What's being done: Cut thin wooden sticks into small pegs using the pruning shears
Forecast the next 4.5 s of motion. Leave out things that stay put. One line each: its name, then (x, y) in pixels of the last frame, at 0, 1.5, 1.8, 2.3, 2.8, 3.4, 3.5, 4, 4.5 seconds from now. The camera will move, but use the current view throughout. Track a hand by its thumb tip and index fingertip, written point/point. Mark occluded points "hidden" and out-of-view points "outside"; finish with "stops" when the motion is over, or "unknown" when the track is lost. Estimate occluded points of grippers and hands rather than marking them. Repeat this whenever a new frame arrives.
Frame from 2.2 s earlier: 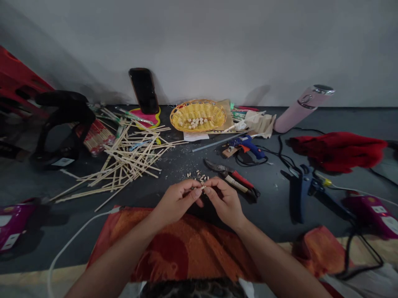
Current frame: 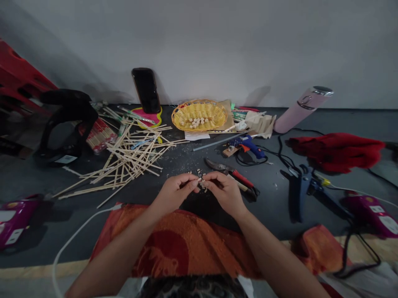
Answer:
thin wooden stick: (188, 183) (187, 191) (183, 190) (183, 190) (183, 189) (184, 189) (184, 189) (185, 189) (177, 181)
left hand: (197, 181)/(201, 183) (199, 190)/(201, 188) (198, 188)/(193, 191) (198, 188)/(195, 190) (196, 189)/(195, 190) (196, 188)/(195, 191) (196, 188)/(195, 191) (197, 188)/(195, 191) (191, 179)/(188, 182)
right hand: (206, 182)/(203, 180) (205, 185)/(206, 191) (205, 185)/(206, 191) (204, 189)/(204, 190) (204, 189)/(204, 190) (204, 189)/(205, 190) (204, 189)/(204, 190) (205, 189)/(204, 190) (212, 182)/(207, 183)

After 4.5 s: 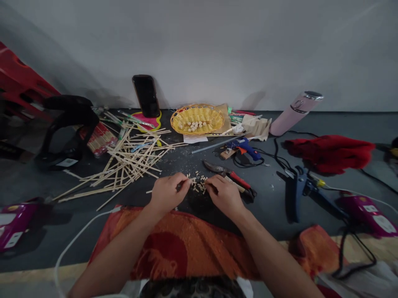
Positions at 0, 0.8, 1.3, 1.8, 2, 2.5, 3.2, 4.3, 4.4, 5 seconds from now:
red and white handled pruning shears: (230, 176) (228, 177) (236, 166) (220, 176) (221, 184) (208, 185) (209, 186) (211, 188) stops
thin wooden stick: (176, 183) (174, 183) (175, 182) (174, 180) (173, 179) (176, 183) (177, 184) (180, 186) (181, 189) (182, 186)
left hand: (189, 181)/(187, 184) (189, 180)/(186, 184) (186, 178)/(185, 182) (182, 176)/(183, 184) (181, 173)/(182, 181) (186, 178)/(187, 185) (188, 179)/(188, 188) (193, 183)/(193, 192) (193, 186)/(193, 194) (194, 182)/(194, 185)
right hand: (209, 184)/(205, 185) (228, 183)/(232, 178) (227, 179)/(228, 170) (222, 192)/(214, 184) (224, 192)/(214, 181) (220, 195)/(208, 183) (218, 193)/(208, 184) (219, 195)/(207, 173) (219, 196)/(206, 174) (221, 194)/(210, 172)

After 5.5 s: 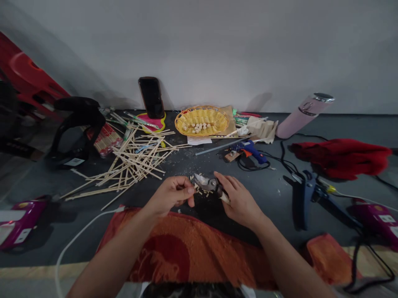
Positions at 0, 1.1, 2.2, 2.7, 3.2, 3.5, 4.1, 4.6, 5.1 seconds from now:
red and white handled pruning shears: (218, 190) (220, 188) (219, 190) (230, 180) (235, 183) stops
thin wooden stick: (186, 189) (189, 191) (188, 193) (187, 189) (190, 197) stops
left hand: (195, 187)/(190, 194) (196, 185)/(194, 193) (196, 191)/(191, 196) (197, 187)/(195, 195) (200, 197)/(201, 203) (199, 197)/(201, 202) (200, 191)/(205, 190) (205, 195)/(204, 199) (205, 195)/(203, 199)
right hand: (225, 196)/(215, 174) (228, 196)/(216, 176) (227, 196)/(214, 175) (228, 188)/(231, 171) (212, 197)/(209, 207) (214, 196)/(210, 207) (214, 194)/(211, 198) (212, 198)/(207, 198) (211, 197)/(208, 201)

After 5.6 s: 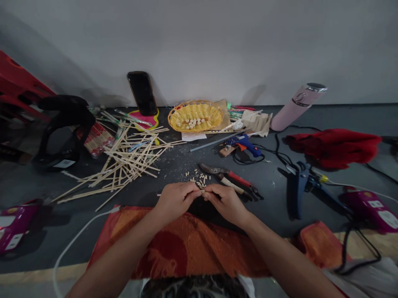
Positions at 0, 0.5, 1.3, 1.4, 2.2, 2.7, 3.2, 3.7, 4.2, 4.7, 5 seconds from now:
thin wooden stick: (185, 192) (185, 192) (185, 193) (184, 193) (186, 192) (186, 192) (186, 192) (179, 186) (175, 182) (175, 180) (175, 178)
left hand: (199, 191)/(198, 197) (199, 191)/(197, 196) (199, 191)/(198, 196) (199, 191)/(197, 196) (197, 192)/(199, 194) (197, 192)/(199, 194) (197, 192)/(199, 194) (192, 184)/(192, 186) (188, 179)/(187, 182) (185, 175)/(186, 182) (184, 172)/(186, 178)
right hand: (205, 193)/(203, 198) (206, 194)/(203, 200) (207, 193)/(203, 199) (205, 195)/(203, 199) (204, 192)/(202, 197) (205, 193)/(203, 198) (204, 192)/(203, 197) (207, 189)/(203, 189) (220, 181)/(217, 179) (226, 179)/(229, 180) (221, 183)/(220, 180)

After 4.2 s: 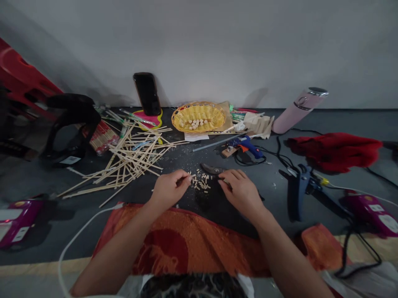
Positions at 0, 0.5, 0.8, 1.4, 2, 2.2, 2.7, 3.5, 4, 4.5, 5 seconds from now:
red and white handled pruning shears: (229, 176) (227, 176) (227, 176) (212, 182) (212, 184) (211, 187) (213, 186) (217, 184) (216, 188) (218, 183) (217, 186)
thin wooden stick: (178, 180) (179, 179) (179, 176) (178, 178) (180, 182) (182, 184) (183, 186) (184, 185) (186, 188) (186, 184) (186, 188)
left hand: (190, 178)/(190, 180) (188, 174)/(189, 181) (187, 171)/(189, 177) (188, 172)/(190, 179) (193, 178)/(195, 187) (195, 182)/(197, 189) (196, 183)/(197, 191) (198, 181)/(196, 184) (197, 186)/(192, 192) (196, 181)/(193, 185) (197, 183)/(191, 191)
right hand: (222, 181)/(219, 178) (228, 179)/(231, 180) (223, 183)/(222, 180) (219, 191)/(212, 181) (216, 189)/(213, 180) (214, 190)/(214, 168) (220, 191)/(212, 173) (223, 190)/(214, 172) (221, 190)/(213, 173) (223, 189)/(215, 170) (221, 189)/(213, 173)

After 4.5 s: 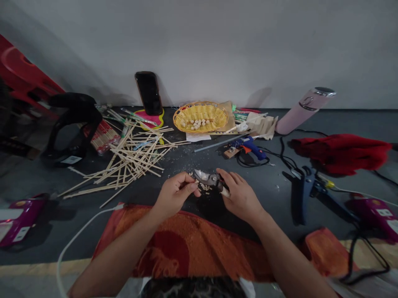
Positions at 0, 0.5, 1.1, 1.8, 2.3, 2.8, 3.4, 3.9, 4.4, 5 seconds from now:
red and white handled pruning shears: (220, 185) (219, 188) (219, 187) (219, 192) (220, 190) (232, 176) (236, 180) stops
thin wooden stick: (187, 185) (187, 190) (188, 188) (188, 195) (187, 194) (188, 188) (190, 195) (188, 188) (200, 195) (200, 195)
left hand: (198, 183)/(195, 187) (198, 185)/(193, 193) (200, 186)/(195, 192) (200, 196)/(196, 202) (198, 194)/(196, 200) (199, 186)/(198, 195) (201, 195)/(202, 201) (198, 188)/(198, 194) (209, 200)/(209, 193) (206, 197)/(207, 198)
right hand: (225, 191)/(217, 171) (223, 190)/(215, 175) (225, 193)/(215, 172) (226, 194)/(213, 174) (227, 192)/(215, 172) (229, 183)/(233, 167) (210, 196)/(207, 205) (218, 189)/(213, 199) (215, 191)/(211, 207) (214, 195)/(213, 200)

